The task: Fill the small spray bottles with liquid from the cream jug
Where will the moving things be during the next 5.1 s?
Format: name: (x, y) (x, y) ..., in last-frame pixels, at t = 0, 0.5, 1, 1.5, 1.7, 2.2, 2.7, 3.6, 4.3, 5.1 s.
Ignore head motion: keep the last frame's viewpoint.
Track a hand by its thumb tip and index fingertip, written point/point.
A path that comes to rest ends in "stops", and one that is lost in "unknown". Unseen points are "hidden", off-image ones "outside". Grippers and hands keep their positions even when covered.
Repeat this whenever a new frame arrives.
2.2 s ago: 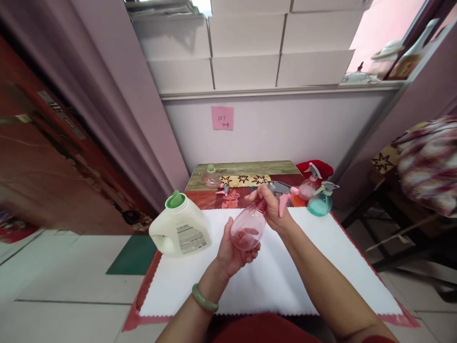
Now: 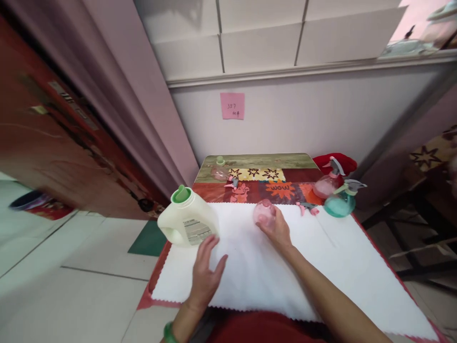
cream jug with green spout: (189, 220) (189, 220) (199, 219) (208, 215) (209, 215) (208, 216) (201, 220) (204, 220) (208, 215) (209, 213)
right hand: (259, 223)/(271, 206) (273, 237)/(296, 217) (216, 229)/(231, 196) (221, 204)/(233, 193) (224, 205)/(235, 195) (233, 207)/(241, 195) (236, 217)/(239, 203) (240, 220)/(240, 208) (243, 219)/(243, 208) (243, 219)/(243, 208)

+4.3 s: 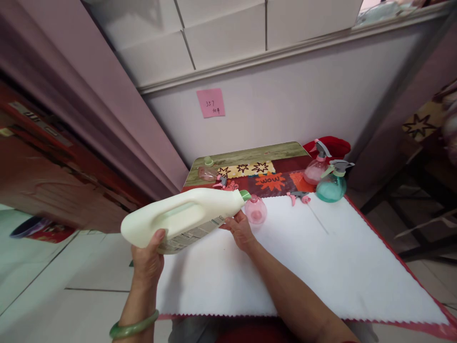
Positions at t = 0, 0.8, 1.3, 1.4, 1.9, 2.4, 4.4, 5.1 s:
cream jug with green spout: (184, 219) (185, 217) (185, 216) (185, 216) (184, 216) (183, 215) (176, 221) (85, 251)
left hand: (164, 227)/(155, 220) (165, 223)/(156, 213) (167, 220)/(155, 206) (167, 220)/(155, 206) (168, 220)/(156, 209) (167, 220)/(156, 209) (161, 233)/(153, 223) (23, 331)/(70, 275)
right hand: (224, 219)/(226, 207) (224, 218)/(226, 207) (225, 216)/(226, 207) (224, 216)/(226, 207) (224, 216)/(225, 208) (225, 216)/(225, 208) (230, 208)/(224, 201) (187, 322)/(189, 307)

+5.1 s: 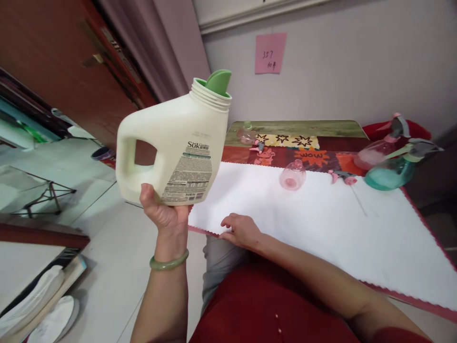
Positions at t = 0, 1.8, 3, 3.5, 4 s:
cream jug with green spout: (175, 150) hidden (223, 170) (223, 162) (226, 159)
right hand: (221, 234)/(222, 226) (453, 280)/outside (264, 177)/(267, 168) (261, 170)/(263, 165) (264, 168)/(264, 166)

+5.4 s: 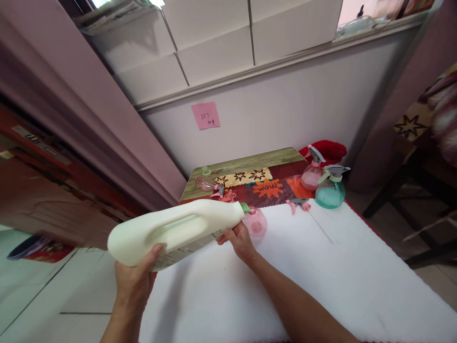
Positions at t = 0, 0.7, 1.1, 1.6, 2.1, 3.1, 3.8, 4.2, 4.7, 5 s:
left hand: (162, 239)/(149, 225) (164, 241)/(149, 225) (165, 239)/(149, 224) (165, 239)/(150, 227) (171, 241)/(150, 226) stops

